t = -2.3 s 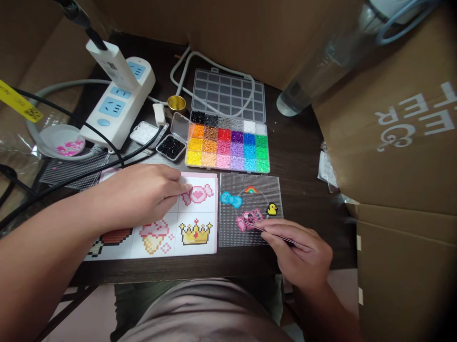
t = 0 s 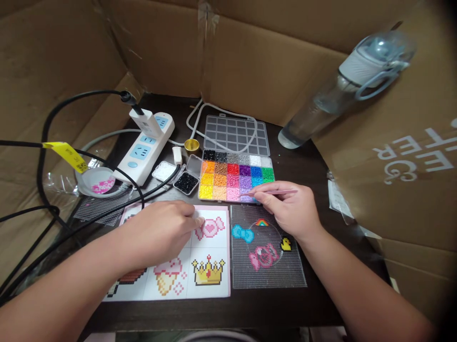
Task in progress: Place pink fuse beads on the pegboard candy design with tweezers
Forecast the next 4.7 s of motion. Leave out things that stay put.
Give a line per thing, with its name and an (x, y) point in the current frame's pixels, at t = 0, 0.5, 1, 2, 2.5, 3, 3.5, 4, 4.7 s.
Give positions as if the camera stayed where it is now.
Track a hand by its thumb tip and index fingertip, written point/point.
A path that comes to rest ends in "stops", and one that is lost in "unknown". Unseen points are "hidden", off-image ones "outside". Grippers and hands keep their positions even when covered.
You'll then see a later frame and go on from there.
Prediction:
pink tweezers: (268, 193) (323, 285) (300, 278) (296, 276) (319, 278) (288, 228) (266, 192) stops
right hand: (254, 191)/(253, 193) (302, 271)/(299, 274) (283, 270)/(280, 274) (278, 270)/(275, 274) (302, 271)/(306, 270) unknown

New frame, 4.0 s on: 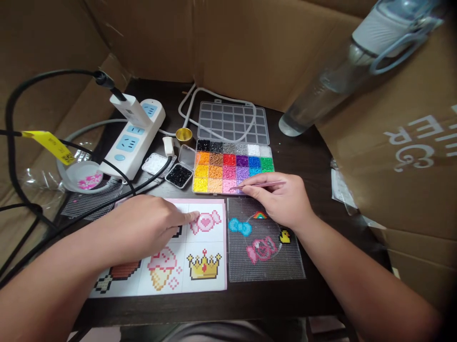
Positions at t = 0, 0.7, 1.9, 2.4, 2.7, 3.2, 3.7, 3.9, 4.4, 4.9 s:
pink tweezers: (258, 184) (260, 184) (343, 239) (311, 280) (306, 274) (303, 273) stops
right hand: (242, 186)/(241, 186) (243, 185)/(242, 185) (308, 229)/(314, 239) (289, 266)/(285, 275) (285, 262)/(280, 271) (283, 261)/(277, 269) stops

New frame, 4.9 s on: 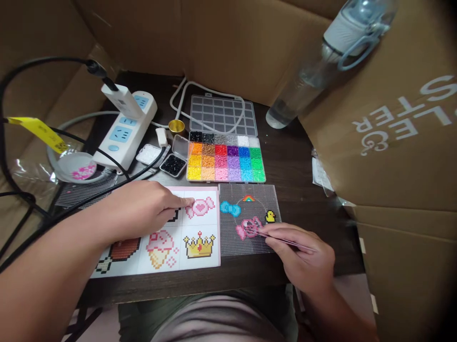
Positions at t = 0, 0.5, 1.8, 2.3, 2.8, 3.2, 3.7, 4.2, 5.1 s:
pink tweezers: (284, 239) (302, 245) (246, 165) (246, 164) (245, 165) (253, 163) (306, 240) (285, 239) (312, 216)
right hand: (269, 235)/(265, 239) (284, 235)/(282, 236) (233, 166)/(232, 167) (234, 165)/(233, 167) (233, 167)/(231, 168) (239, 163)/(238, 165) (283, 231)/(284, 234) (266, 233)/(263, 238) (311, 217)/(314, 215)

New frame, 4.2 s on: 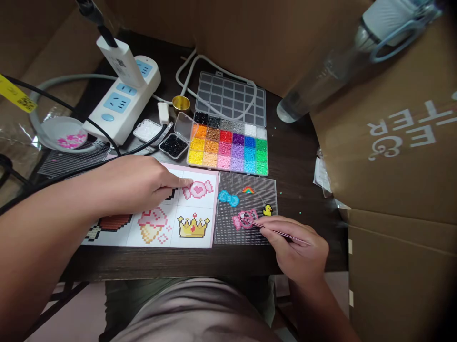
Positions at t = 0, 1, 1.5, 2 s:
pink tweezers: (281, 233) (313, 213) (364, 206) (334, 229)
right hand: (263, 226)/(259, 229) (312, 214)/(314, 212) (352, 197)/(352, 197) (323, 221)/(321, 221)

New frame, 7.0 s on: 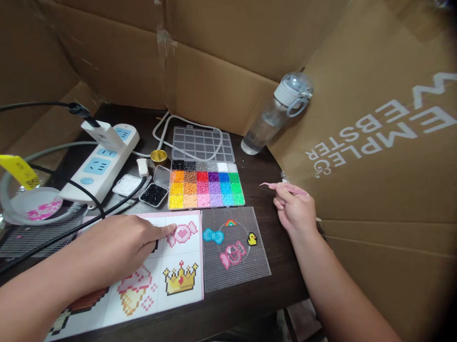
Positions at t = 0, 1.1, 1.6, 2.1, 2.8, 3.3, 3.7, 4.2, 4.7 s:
pink tweezers: (283, 188) (285, 182) (261, 183) (247, 190) (227, 195) (226, 195) (227, 195) (250, 190) hidden
right hand: (274, 184)/(274, 188) (278, 177)/(280, 176) (248, 181)/(246, 179) (232, 190)/(231, 189) (215, 196)/(214, 197) (214, 197)/(214, 199) (215, 196)/(214, 198) (237, 189)/(235, 190) unknown

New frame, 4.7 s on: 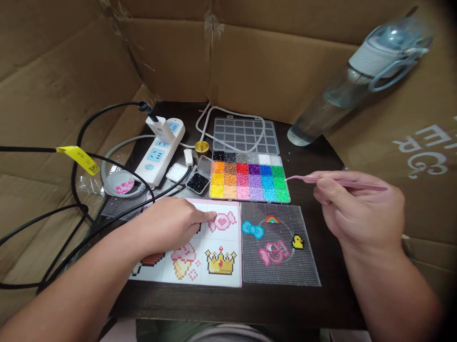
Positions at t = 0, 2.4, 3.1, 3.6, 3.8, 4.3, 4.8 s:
pink tweezers: hidden (317, 268) (320, 264) (284, 188) (276, 189) (275, 192) (272, 192)

